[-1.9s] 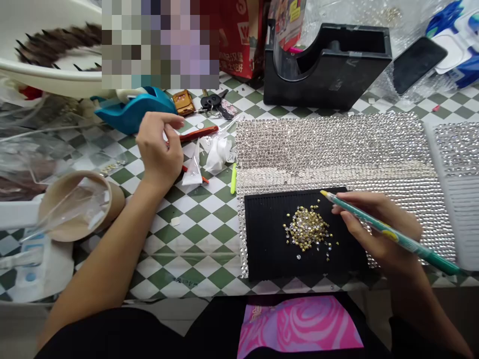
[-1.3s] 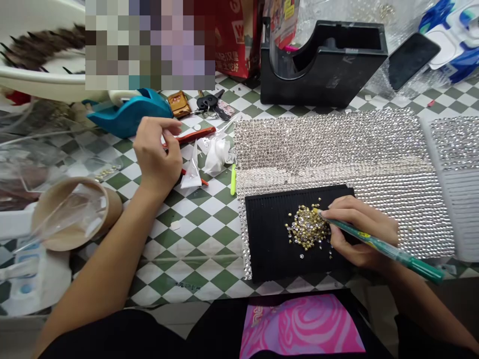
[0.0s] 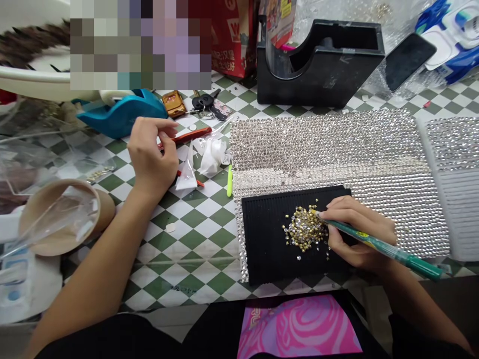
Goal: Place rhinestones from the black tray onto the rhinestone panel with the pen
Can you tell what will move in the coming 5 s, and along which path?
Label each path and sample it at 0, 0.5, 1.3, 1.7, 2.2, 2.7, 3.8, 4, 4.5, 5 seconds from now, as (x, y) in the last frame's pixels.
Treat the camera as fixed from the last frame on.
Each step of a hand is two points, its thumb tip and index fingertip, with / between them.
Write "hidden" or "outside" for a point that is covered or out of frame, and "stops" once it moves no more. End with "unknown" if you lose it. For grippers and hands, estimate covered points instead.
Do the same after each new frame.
green rhinestone picker pen: (378, 244) (449, 203) outside outside outside (463, 173) (462, 169) (463, 169) outside (465, 201)
left hand: (164, 135)/(180, 129) (164, 136)/(179, 128) (164, 135)/(177, 127) (163, 135)/(178, 126) (164, 126)/(176, 112) (185, 97)/(188, 73) (194, 89)/(199, 71) (193, 89)/(198, 71) (176, 100)/(178, 80) (181, 106)/(182, 90)
right hand: (330, 225)/(320, 220) (401, 194)/(410, 184) (439, 162)/(437, 158) (431, 164)/(427, 158) (440, 160)/(438, 152) (435, 161)/(439, 144) (436, 162)/(435, 146) (435, 163)/(435, 146) (467, 156)/(464, 140) (455, 189)/(437, 178)

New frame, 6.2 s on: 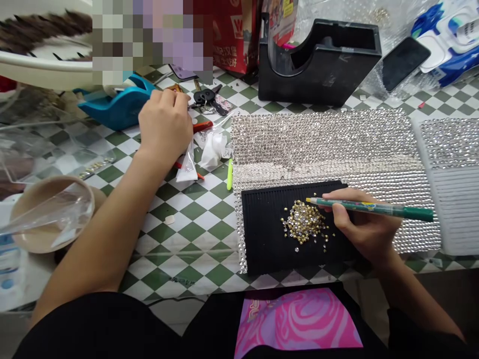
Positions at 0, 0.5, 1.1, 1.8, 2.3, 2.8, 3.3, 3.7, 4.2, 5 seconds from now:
green rhinestone picker pen: (369, 207) (358, 210) (367, 209) (401, 201) outside outside outside (403, 219) (379, 215) (380, 216)
right hand: (329, 205)/(323, 201) (323, 209)/(316, 204) (329, 207)/(321, 203) (355, 194)/(347, 190) (475, 151)/(471, 155) (444, 150)/(437, 156) (460, 157)/(454, 152) (350, 213)/(343, 205) (339, 212)/(332, 207) (341, 211)/(334, 207)

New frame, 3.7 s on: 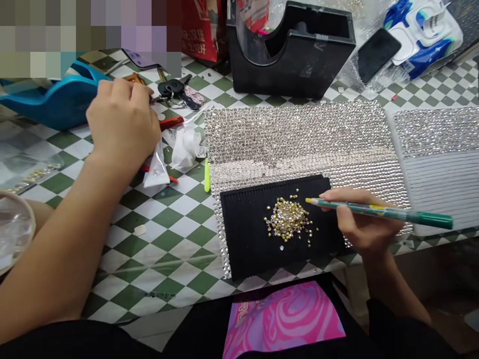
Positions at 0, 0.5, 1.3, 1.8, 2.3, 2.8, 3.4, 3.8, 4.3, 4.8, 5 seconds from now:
green rhinestone picker pen: (379, 211) (357, 208) (358, 209) (457, 153) (438, 147) (439, 148) (437, 156) (444, 147) (437, 149) (367, 201) (359, 204)
right hand: (331, 208)/(324, 201) (321, 207)/(314, 204) (322, 207)/(315, 203) (432, 156)/(432, 157) (406, 144)/(404, 148) (406, 144)/(403, 149) (408, 154)/(401, 148) (419, 145)/(411, 148) (408, 146)/(404, 147) (326, 202)/(318, 197) (320, 204)/(312, 198)

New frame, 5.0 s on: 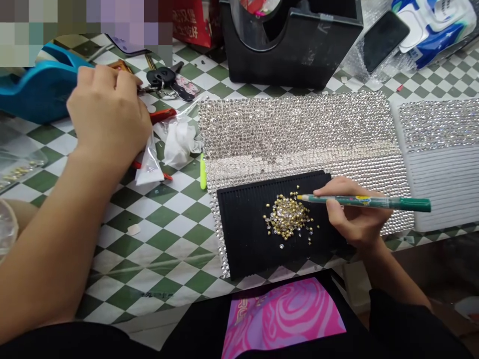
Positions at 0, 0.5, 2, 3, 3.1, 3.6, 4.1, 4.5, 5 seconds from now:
green rhinestone picker pen: (364, 201) (362, 202) (436, 171) (365, 202) (374, 197) (360, 201) (451, 147) (440, 147) (446, 148)
right hand: (321, 201)/(314, 196) (322, 202)/(314, 197) (410, 168)/(416, 173) (323, 202)/(315, 200) (331, 197)/(323, 195) (320, 202)/(312, 200) (434, 144)/(434, 154) (415, 141)/(414, 148) (423, 143)/(420, 146)

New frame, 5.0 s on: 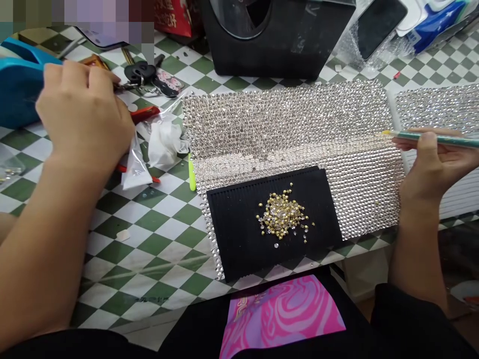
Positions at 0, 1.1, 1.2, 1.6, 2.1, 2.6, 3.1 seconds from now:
green rhinestone picker pen: (445, 139) (351, 205) (349, 205) (343, 206) (415, 169) (437, 137) (436, 137)
right hand: (421, 134)/(418, 137) (311, 205)/(301, 199) (311, 205)/(301, 199) (307, 207)/(298, 202) (387, 165)/(381, 160) (412, 135)/(403, 137) (409, 136)/(404, 140)

